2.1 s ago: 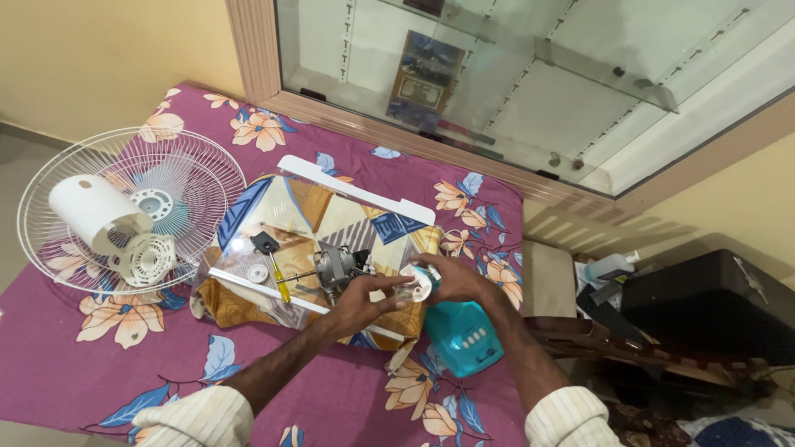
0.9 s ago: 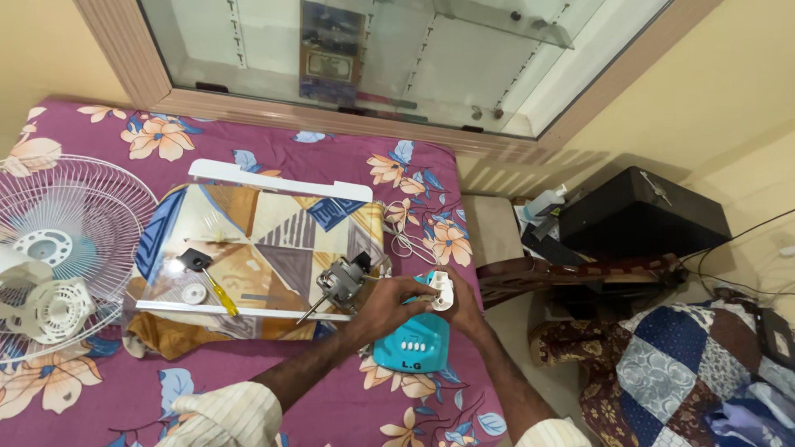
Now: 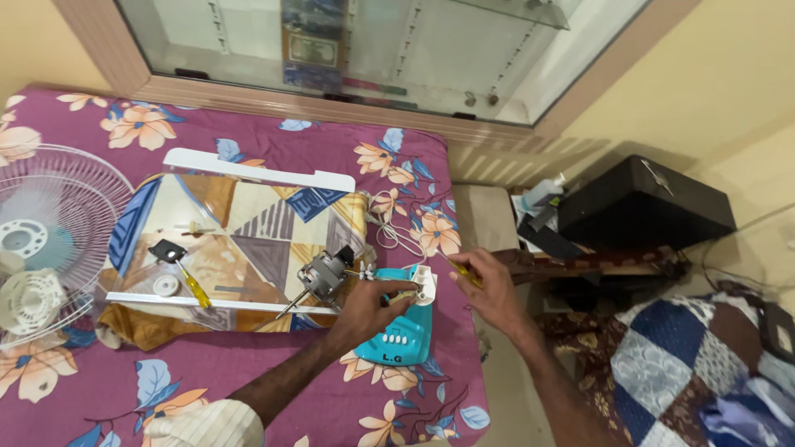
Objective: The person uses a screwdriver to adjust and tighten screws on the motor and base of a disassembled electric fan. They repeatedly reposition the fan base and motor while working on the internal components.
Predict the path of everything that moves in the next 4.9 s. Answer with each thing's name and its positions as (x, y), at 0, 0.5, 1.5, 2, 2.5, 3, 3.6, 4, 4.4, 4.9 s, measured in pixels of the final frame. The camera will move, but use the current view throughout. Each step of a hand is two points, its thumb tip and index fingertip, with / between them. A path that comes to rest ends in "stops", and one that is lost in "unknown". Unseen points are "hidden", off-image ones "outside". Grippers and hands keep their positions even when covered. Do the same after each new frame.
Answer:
small yellow screwdriver: (466, 272) (452, 293) (441, 288) (432, 288) hidden hidden hidden hidden hidden (458, 290)
right hand: (456, 277)/(457, 262) (440, 292)/(444, 287) (436, 286)/(442, 288) (429, 286)/(437, 285) (428, 295)/(441, 295) (436, 301)/(442, 297) (429, 294)/(447, 294) (438, 309)/(439, 301) (433, 334)/(430, 327) (446, 311)/(437, 300)

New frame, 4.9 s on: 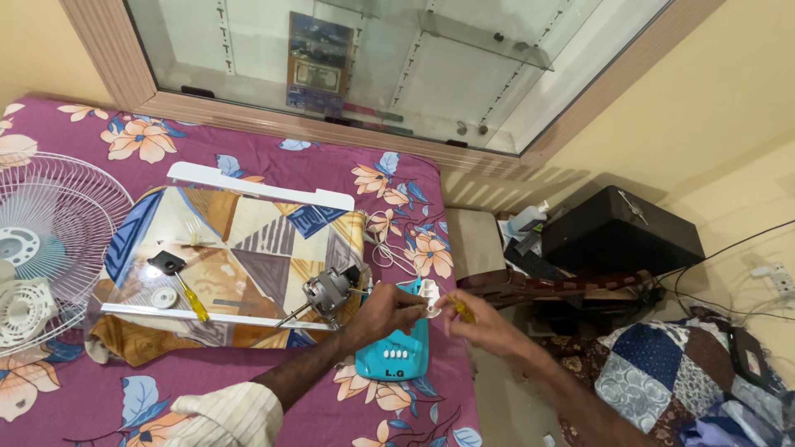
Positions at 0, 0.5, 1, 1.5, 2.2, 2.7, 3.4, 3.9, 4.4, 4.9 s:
small yellow screwdriver: (460, 307) (459, 311) (443, 309) (440, 308) (432, 308) (430, 309) (438, 305) (440, 305) (448, 303) (443, 299)
left hand: (422, 310)/(425, 311) (423, 316)/(425, 303) (422, 313)/(424, 299) (420, 313)/(423, 299) (420, 313)/(423, 301) (424, 314)/(428, 303) stops
right hand: (449, 327)/(439, 317) (452, 313)/(460, 312) (445, 303)/(453, 321) (444, 301)/(449, 321) (437, 303)/(446, 311) (455, 324)/(453, 315) (444, 310)/(454, 308) (456, 318)/(451, 307) (454, 303)/(465, 306) (453, 302)/(456, 302)

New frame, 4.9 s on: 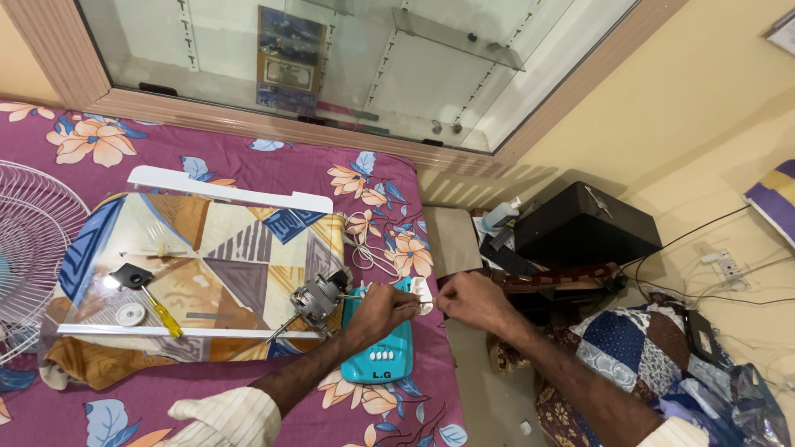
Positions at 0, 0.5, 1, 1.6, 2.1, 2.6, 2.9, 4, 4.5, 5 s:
right hand: (440, 304)/(442, 304) (434, 309)/(442, 308) (444, 320)/(443, 308) (440, 319)/(433, 306) (432, 306)/(441, 305) (440, 330)/(435, 319) (430, 323)/(436, 309) (439, 311)/(431, 305) (442, 316)/(437, 308) (429, 310)/(434, 297)

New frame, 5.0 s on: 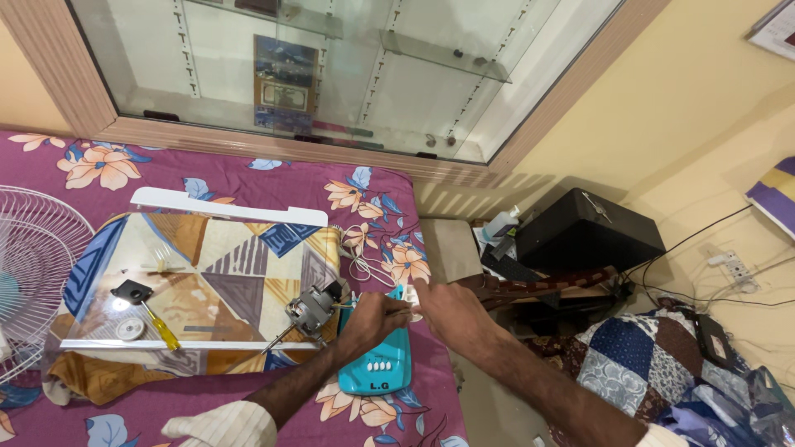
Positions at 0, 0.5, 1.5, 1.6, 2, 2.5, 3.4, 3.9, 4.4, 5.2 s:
small yellow screwdriver: hidden (419, 307) (405, 309) (408, 310) (415, 307) (439, 292) (435, 299) stops
left hand: (412, 317)/(406, 316) (408, 316)/(411, 305) (402, 317)/(403, 307) (403, 318)/(404, 305) (403, 318)/(405, 310) (394, 302)/(405, 293) (392, 311)/(389, 305) (385, 304)/(386, 310) (387, 307)/(384, 314) (386, 313)/(383, 308)
right hand: (421, 314)/(426, 301) (438, 314)/(429, 301) (410, 319)/(408, 306) (409, 319)/(407, 307) (410, 316)/(404, 304) (424, 298)/(422, 286) (413, 307)/(409, 304) (407, 310)/(403, 309) (411, 307)/(406, 306) (410, 314)/(406, 310)

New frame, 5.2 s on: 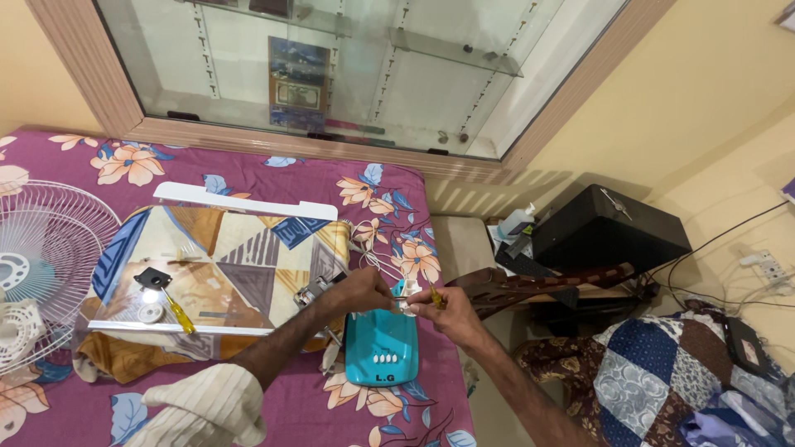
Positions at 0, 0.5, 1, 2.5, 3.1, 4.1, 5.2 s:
small yellow screwdriver: (436, 297) (432, 298) (425, 302) (447, 274) (446, 278) (428, 301) (410, 307)
left hand: (391, 308)/(389, 303) (394, 306)/(392, 301) (396, 306)/(392, 302) (392, 292)/(392, 288) (396, 286)/(397, 280) (393, 305)/(396, 299) (395, 305)/(395, 299)
right hand: (413, 309)/(410, 305) (415, 308)/(413, 303) (413, 308)/(410, 301) (421, 280)/(418, 278) (422, 286)/(419, 285) (413, 307)/(411, 302) (415, 313)/(406, 301)

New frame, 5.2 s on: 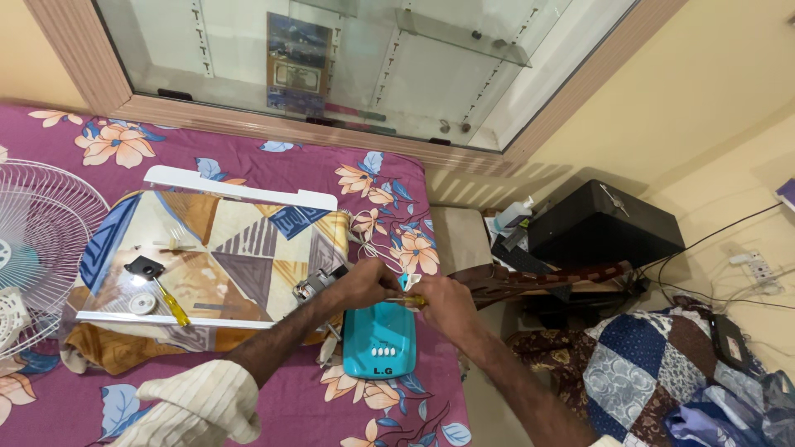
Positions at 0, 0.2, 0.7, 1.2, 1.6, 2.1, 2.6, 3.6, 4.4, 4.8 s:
small yellow screwdriver: (414, 300) (420, 296) (408, 301) (407, 301) (421, 301) (416, 307) (414, 302) (441, 296) (438, 300) (431, 301)
right hand: (419, 307)/(409, 295) (413, 304)/(413, 295) (420, 312)/(415, 293) (414, 312)/(414, 296) (405, 303)/(419, 308) (420, 316)/(413, 299) (411, 304)/(418, 303) (432, 304)/(436, 292) (431, 303)/(433, 300) (430, 304)/(434, 299)

